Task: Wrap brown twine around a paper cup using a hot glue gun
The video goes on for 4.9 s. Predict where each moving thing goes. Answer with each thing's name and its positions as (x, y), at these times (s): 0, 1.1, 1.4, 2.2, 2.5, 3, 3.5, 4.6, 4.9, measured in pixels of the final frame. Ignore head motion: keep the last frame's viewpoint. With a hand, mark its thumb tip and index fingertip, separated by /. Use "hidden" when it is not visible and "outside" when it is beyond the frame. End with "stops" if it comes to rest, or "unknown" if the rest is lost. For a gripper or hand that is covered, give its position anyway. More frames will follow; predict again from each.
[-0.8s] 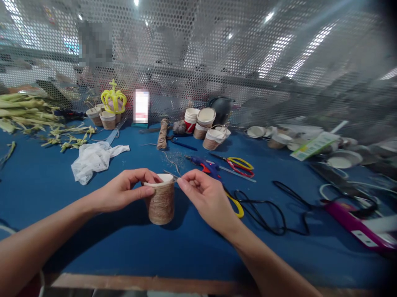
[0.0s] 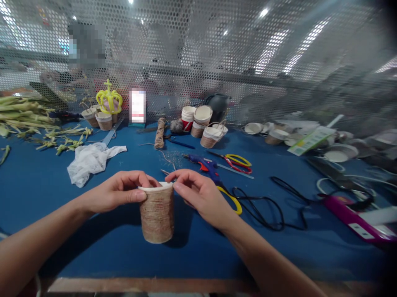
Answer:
twine-wrapped paper cup: (157, 213) (155, 208) (155, 208) (154, 211) (153, 209) (153, 204) stops
small red and yellow scissors: (234, 162) (234, 162) (234, 162) (236, 163) (229, 155) stops
left hand: (147, 194)/(146, 197) (158, 196)/(153, 200) (158, 197)/(155, 198) (154, 199)/(150, 206) (153, 197)/(148, 204) (152, 191)/(148, 195) (154, 191)/(149, 196) (155, 195)/(150, 199) (154, 195)/(149, 201)
right hand: (174, 183)/(179, 191) (169, 188)/(173, 196) (168, 188)/(173, 197) (222, 149)/(222, 147) (221, 150)/(222, 147) (169, 191)/(168, 183) (172, 184)/(173, 192) (163, 196)/(159, 191) (210, 150)/(211, 143)

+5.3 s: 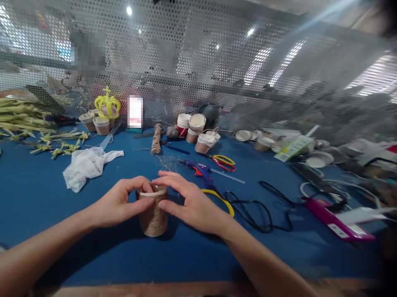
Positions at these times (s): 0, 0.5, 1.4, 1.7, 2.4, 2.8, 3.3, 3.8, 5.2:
twine-wrapped paper cup: (153, 212) (153, 212) (152, 204) (152, 204) (153, 193) (150, 191) stops
blue hot glue gun: (202, 171) (202, 171) (202, 171) (200, 171) hidden (179, 179) (180, 187) (183, 188) (187, 188)
left hand: (153, 198)/(147, 203) (154, 200)/(149, 205) (150, 192)/(146, 197) (150, 192)/(146, 195) (146, 186)/(143, 189) stops
right hand: (160, 202)/(155, 183) (184, 172)/(182, 157) (207, 165)/(211, 167) (199, 177)/(204, 178) (186, 191)/(179, 186) (188, 192)/(185, 193) (185, 194)/(194, 204) (185, 196)/(191, 207) (195, 201)/(181, 198)

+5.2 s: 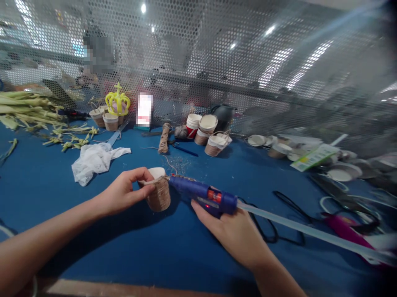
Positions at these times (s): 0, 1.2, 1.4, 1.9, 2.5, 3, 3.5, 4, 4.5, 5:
twine-wrapped paper cup: (158, 191) (157, 191) (157, 191) (158, 191) (157, 191) (158, 191) (156, 188) (159, 199) (160, 206) (161, 215)
blue hot glue gun: (205, 196) (207, 193) (207, 193) (203, 201) (208, 193) (215, 174) (209, 164) (211, 172) stops
left hand: (155, 185)/(151, 189) (154, 186)/(149, 190) (155, 186)/(150, 190) (154, 186)/(150, 189) (154, 187)/(150, 190) (153, 186)/(149, 188) (150, 182)/(147, 184) (154, 190)/(148, 193) (157, 196)/(153, 199) (157, 201)/(152, 203)
right hand: (204, 207)/(188, 202) (199, 199)/(191, 199) (199, 199)/(191, 202) (197, 212)/(183, 205) (198, 199)/(194, 205) (201, 182)/(212, 199) (204, 165)/(209, 173) (175, 187)/(175, 192) (179, 187)/(180, 194) (180, 189)/(181, 197)

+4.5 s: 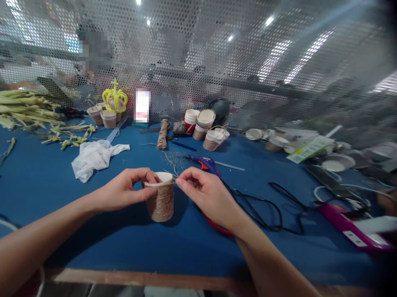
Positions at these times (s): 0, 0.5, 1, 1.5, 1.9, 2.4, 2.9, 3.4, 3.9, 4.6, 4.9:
twine-wrapped paper cup: (160, 198) (161, 206) (161, 215) (164, 207) (162, 206) (160, 206) (159, 208) (159, 191) (156, 176) (157, 181) (159, 186)
blue hot glue gun: (207, 164) (207, 164) (207, 164) (207, 164) (207, 164) (207, 164) (207, 164) (207, 164) (207, 164) (205, 155) (205, 167)
left hand: (157, 189)/(153, 192) (157, 193)/(152, 195) (155, 197)/(150, 199) (155, 191)/(152, 190) (160, 202)/(158, 191) (161, 196)/(158, 198) (163, 197)/(161, 198) (158, 184)/(155, 188) (151, 173)/(149, 176) (150, 174)/(147, 178) (154, 176)/(149, 182)
right hand: (178, 180)/(179, 187) (179, 181)/(179, 189) (178, 185)/(187, 192) (178, 186)/(188, 190) (174, 189)/(182, 194) (174, 189)/(181, 196) (172, 193)/(178, 200) (173, 189)/(173, 195) (173, 196)/(167, 201) (206, 165)/(206, 161) (192, 176)/(192, 178)

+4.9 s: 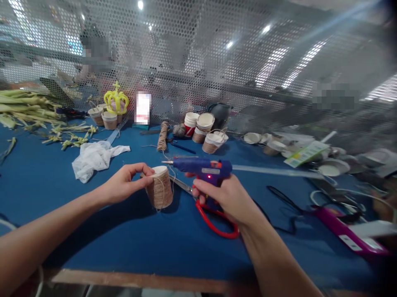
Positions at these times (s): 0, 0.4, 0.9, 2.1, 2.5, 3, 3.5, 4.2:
blue hot glue gun: (205, 169) (202, 188) (201, 190) (203, 188) (205, 184) (206, 181) (205, 187) (202, 192)
right hand: (192, 179)/(191, 180) (190, 195)/(197, 209) (188, 198)/(189, 204) (191, 197)/(197, 210) (194, 192)/(201, 207) (195, 189)/(203, 204) (193, 194)/(198, 209) (188, 201)/(192, 211)

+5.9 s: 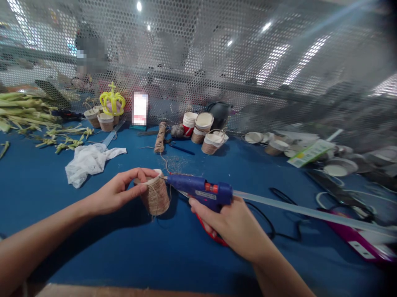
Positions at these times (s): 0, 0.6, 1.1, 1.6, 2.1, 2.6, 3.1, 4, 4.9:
twine-wrapped paper cup: (156, 194) (155, 194) (155, 194) (153, 194) (147, 191) (149, 203) (151, 209) (149, 221) (156, 210)
blue hot glue gun: (203, 191) (196, 200) (211, 179) (206, 166) (204, 172) stops
left hand: (148, 183)/(145, 191) (149, 184)/(147, 189) (147, 184)/(147, 189) (146, 183)/(142, 189) (145, 182)/(142, 188) (147, 190)/(141, 196) (145, 190)/(141, 195) (143, 197)/(141, 204) (151, 209)/(156, 192)
right hand: (189, 199)/(197, 213) (183, 208)/(188, 217) (199, 189)/(202, 199) (206, 166)/(208, 177) (157, 197)/(158, 194) (168, 184)/(171, 190) (173, 189)/(178, 199) (174, 191)/(177, 202) (168, 195)/(164, 203)

